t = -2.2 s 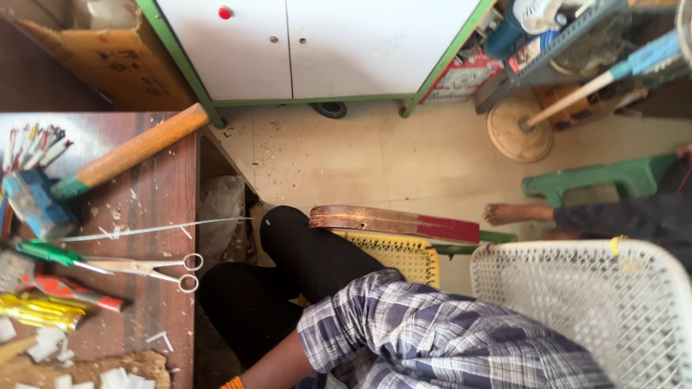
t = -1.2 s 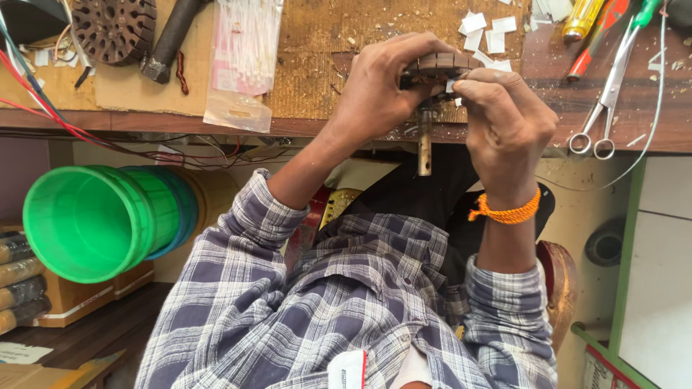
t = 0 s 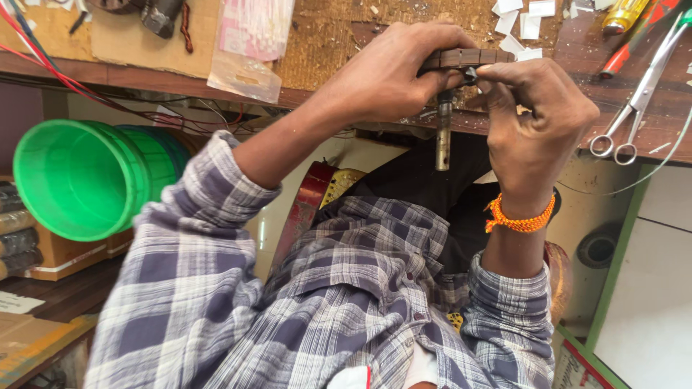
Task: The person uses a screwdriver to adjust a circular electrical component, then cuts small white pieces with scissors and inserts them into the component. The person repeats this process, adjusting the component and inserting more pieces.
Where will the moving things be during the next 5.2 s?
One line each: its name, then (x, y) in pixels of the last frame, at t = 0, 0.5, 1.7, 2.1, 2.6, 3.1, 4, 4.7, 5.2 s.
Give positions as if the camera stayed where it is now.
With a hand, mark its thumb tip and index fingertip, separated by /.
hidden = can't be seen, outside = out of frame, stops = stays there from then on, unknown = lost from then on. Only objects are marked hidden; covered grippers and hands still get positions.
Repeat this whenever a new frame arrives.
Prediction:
round slotted metal stator with shaft: (458, 63) (484, 56) (482, 53) (464, 40) (460, 41) (459, 30) (471, 44) (448, 70) (448, 77)
small white insulation piece: (470, 73) (490, 68) hidden hidden hidden hidden hidden (457, 80) (453, 86)
left hand: (455, 76)/(469, 51) (468, 76)/(466, 55) (470, 75)/(464, 51) (455, 63)/(458, 39) (462, 60)/(464, 41) (456, 51)/(472, 25) (459, 67)/(458, 40) (443, 96)/(453, 56) (451, 104)/(454, 43)
right hand: (491, 73)/(490, 72) (512, 78)/(506, 74) (511, 77)/(491, 56) (491, 70)/(476, 38) (502, 69)/(484, 41) (492, 68)/(476, 36) (480, 53)/(492, 60) (482, 112)/(517, 61) (460, 102)/(479, 56)

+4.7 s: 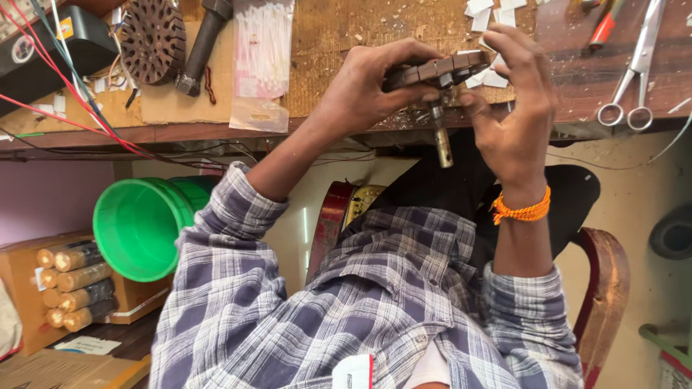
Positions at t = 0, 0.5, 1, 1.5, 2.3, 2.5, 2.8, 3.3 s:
round slotted metal stator with shaft: (435, 73) (432, 79) (435, 72) (441, 64) (459, 53) (445, 76) (431, 67) (436, 83)
small white insulation piece: hidden hidden hidden (475, 74) (466, 60) hidden hidden hidden
left hand: (435, 97)/(437, 60) (443, 103)/(431, 47) (432, 86)/(426, 59) (430, 90)/(441, 40) (439, 77)/(454, 38) (432, 95)/(445, 57) (430, 93)/(426, 49) (435, 94)/(425, 61)
right hand: (467, 103)/(492, 50) (446, 98)/(458, 54) (438, 84)/(449, 54) (475, 72)/(480, 67) (480, 84)/(469, 61) (549, 75)/(578, 41) (656, 96)/outside (445, 92)/(454, 57)

